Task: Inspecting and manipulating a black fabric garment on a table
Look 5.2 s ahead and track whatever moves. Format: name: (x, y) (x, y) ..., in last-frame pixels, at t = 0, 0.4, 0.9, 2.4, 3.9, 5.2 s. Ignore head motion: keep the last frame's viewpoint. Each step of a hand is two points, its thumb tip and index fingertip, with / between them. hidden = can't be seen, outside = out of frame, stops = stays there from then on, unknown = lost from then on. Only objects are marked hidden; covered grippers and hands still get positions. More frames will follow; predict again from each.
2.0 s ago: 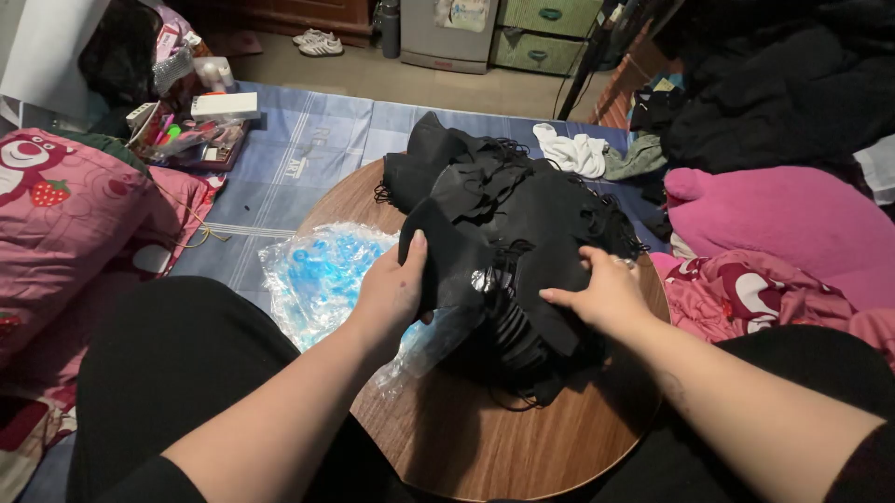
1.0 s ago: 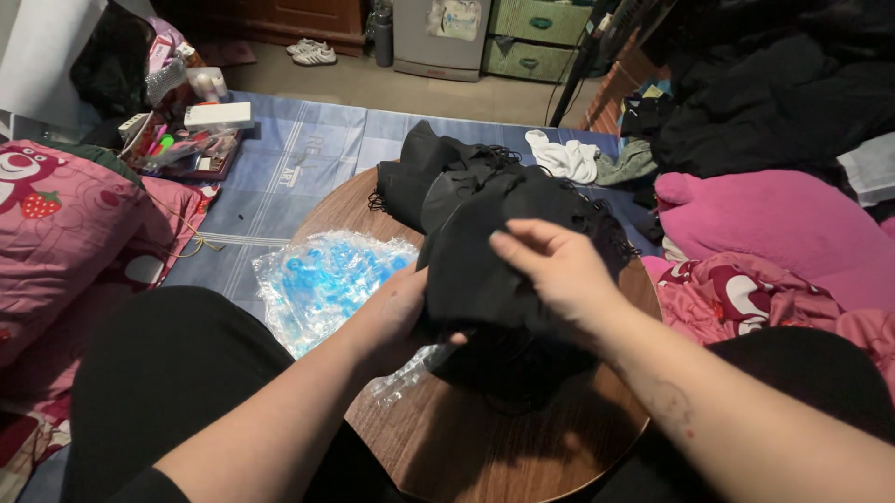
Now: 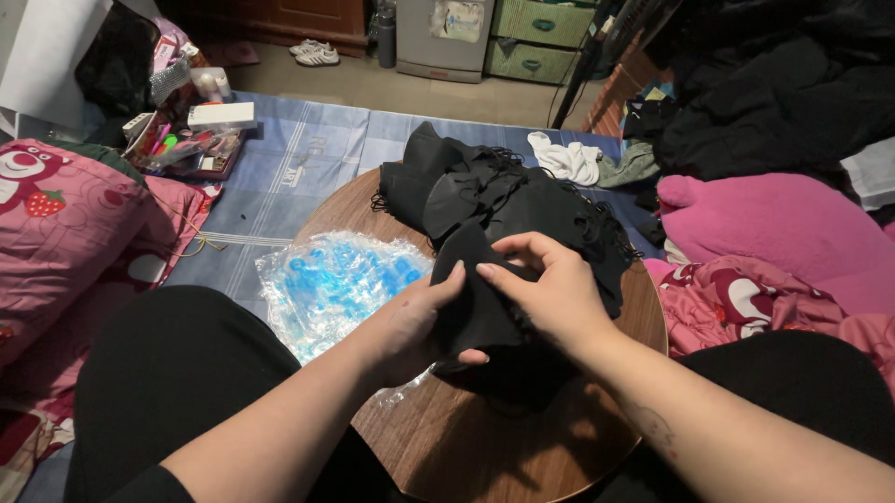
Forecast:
stack of black fabric bra cups: (470, 293) (468, 292) (478, 308) (443, 269) (451, 282) (452, 293)
black fabric bra cup: (478, 291) (473, 292) (482, 308) hidden hidden hidden
black fabric bra cup: hidden hidden hidden (543, 303) (550, 303) (476, 283)
left hand: (464, 261)/(481, 277) (476, 273)/(478, 290) (493, 290)/(489, 319) (414, 236)/(432, 260) (432, 249)/(441, 278) (413, 213)/(481, 259)
right hand: (482, 269)/(491, 244) (486, 274)/(488, 250) (484, 266)/(481, 237) (538, 311)/(557, 280) (569, 279)/(567, 268) (482, 255)/(491, 239)

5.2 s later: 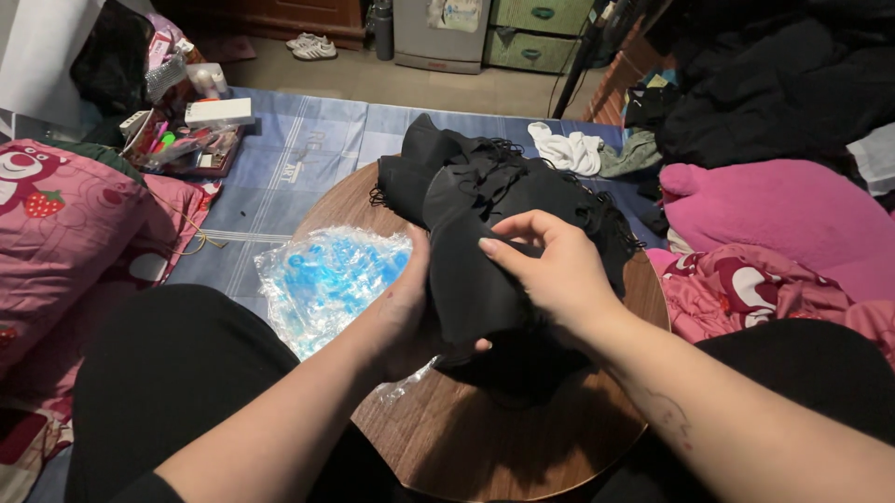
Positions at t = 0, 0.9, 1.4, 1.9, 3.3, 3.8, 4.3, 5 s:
stack of black fabric bra cups: (450, 286) (469, 286) (470, 287) (467, 284) (459, 274) (452, 277) (460, 289) (471, 283)
black fabric bra cup: hidden hidden hidden hidden (551, 299) (526, 238) (480, 287) (479, 281)
left hand: (408, 206)/(480, 252) (474, 252)/(484, 278) (473, 258)/(484, 292) (457, 252)/(460, 293) (451, 248)/(460, 282) (456, 249)/(463, 282) (422, 223)/(481, 273) (475, 251)/(484, 284)
right hand: (481, 248)/(490, 232) (489, 254)/(495, 239) (488, 255)/(486, 237) (479, 295)/(478, 256) (553, 288)/(567, 272) (550, 223)/(566, 193) (484, 277)/(499, 246) (484, 271)/(497, 241)

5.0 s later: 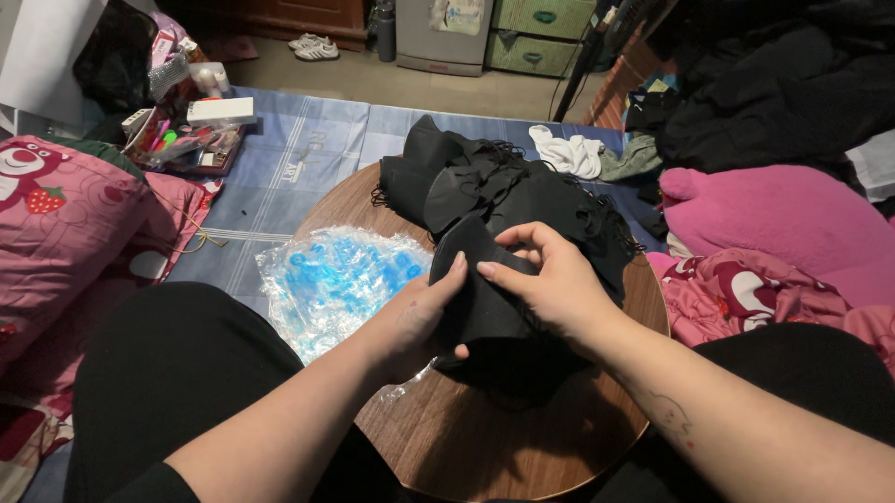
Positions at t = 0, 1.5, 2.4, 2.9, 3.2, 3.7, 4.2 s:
stack of black fabric bra cups: (471, 284) (438, 259) (452, 273) (449, 275) (447, 277) (473, 288) (482, 292)
black fabric bra cup: hidden (550, 299) (561, 299) (533, 255) (489, 289) stops
left hand: (476, 252)/(484, 284) (416, 226)/(439, 259) (433, 241)/(446, 269) (444, 240)/(454, 271) (461, 248)/(479, 283) (450, 228)/(479, 268) (478, 255)/(491, 302)
right hand: (485, 272)/(498, 242) (553, 320)/(557, 268) (558, 316)/(581, 282) (548, 230)/(558, 212) (500, 253)/(510, 248) (496, 252)/(509, 252) (494, 261)/(507, 259)

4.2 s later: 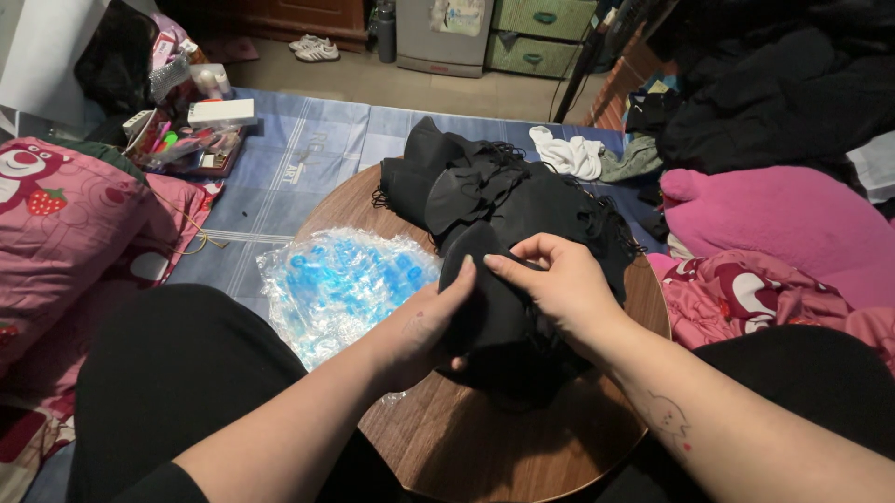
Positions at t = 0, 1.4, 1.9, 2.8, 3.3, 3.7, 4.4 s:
stack of black fabric bra cups: (482, 293) (473, 282) (454, 268) (457, 270) (458, 272) (460, 284) (479, 299)
black fabric bra cup: hidden hidden (559, 309) (563, 301) (590, 279) (530, 243) (496, 296)
left hand: (479, 257)/(492, 304) (471, 261)/(470, 300) (444, 244)/(451, 282) (441, 247)/(445, 279) (444, 247)/(448, 277) (471, 260)/(475, 294) (455, 235)/(485, 274)
right hand: (495, 263)/(508, 261) (495, 299)/(507, 276) (540, 263)/(546, 254) (554, 315)/(567, 262) (600, 257)/(614, 251) (569, 221)/(579, 212) (508, 275)/(515, 261)

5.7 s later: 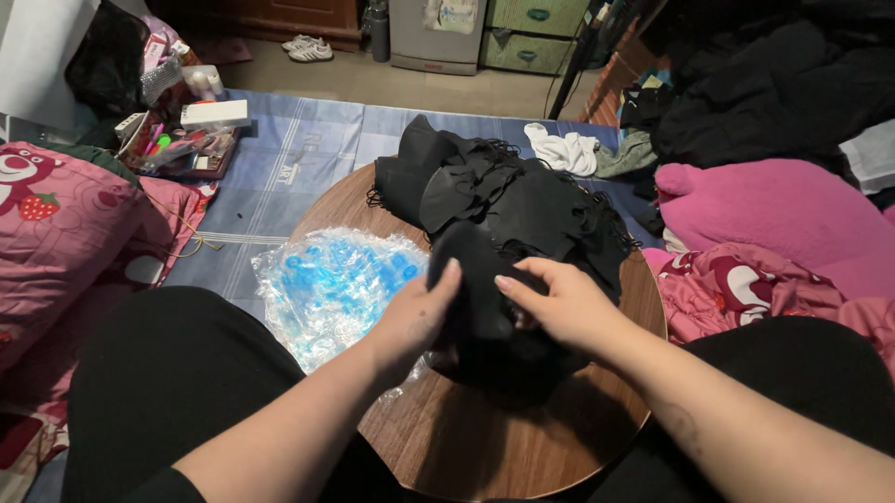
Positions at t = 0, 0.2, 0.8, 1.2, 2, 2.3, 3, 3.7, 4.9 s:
stack of black fabric bra cups: (473, 286) (463, 274) (450, 271) (450, 271) (451, 271) (450, 272) (451, 274) (460, 273) (480, 300)
black fabric bra cup: hidden hidden (536, 215) (536, 215) (536, 215) (527, 219) (557, 232) (598, 192) (489, 294)
left hand: (469, 257)/(473, 296) (446, 241)/(451, 276) (436, 240)/(449, 277) (436, 244)/(447, 279) (436, 243)/(447, 279) (435, 243)/(444, 276) (439, 243)/(446, 276) (449, 246)/(456, 281) (490, 263)/(498, 296)
right hand: (501, 286)/(502, 285) (516, 277)/(521, 287) (583, 231)/(564, 233) (578, 222)/(560, 228) (562, 219)/(539, 243) (532, 233)/(538, 243) (577, 262)/(599, 266) (637, 175)/(644, 180) (486, 260)/(505, 249)

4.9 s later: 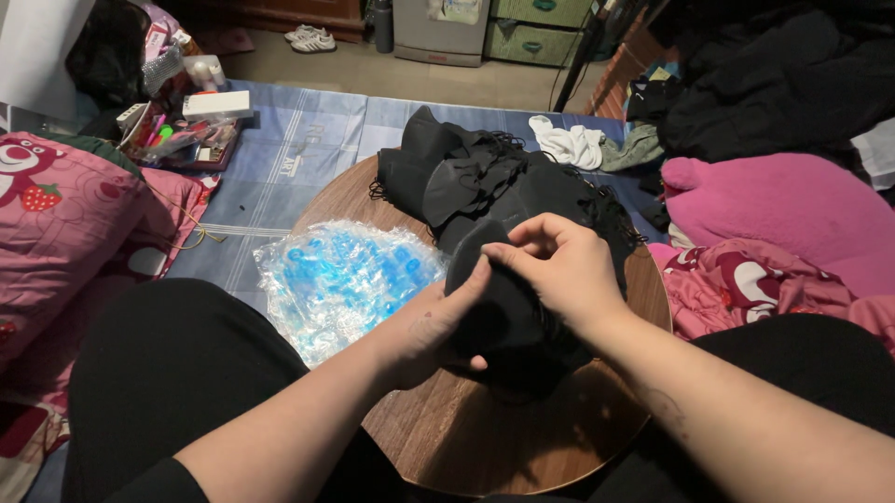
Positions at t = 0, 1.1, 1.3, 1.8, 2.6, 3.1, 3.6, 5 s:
stack of black fabric bra cups: (485, 293) (483, 292) (476, 272) (470, 271) (471, 272) (479, 270) (485, 286) (500, 305)
black fabric bra cup: (495, 288) (487, 289) (479, 271) hidden hidden hidden hidden hidden
left hand: (496, 257)/(504, 289) (484, 268)/(480, 305) (468, 243)/(471, 278) (467, 242)/(470, 280) (464, 237)/(475, 275) (440, 238)/(480, 282) (484, 257)/(494, 295) (508, 281)/(510, 314)
right hand: (492, 253)/(511, 242) (498, 300)/(506, 286) (537, 272)/(538, 268) (594, 258)/(602, 267) (591, 234)/(609, 257) (483, 318)/(492, 334) (515, 269)/(522, 276) (513, 288)/(524, 265)

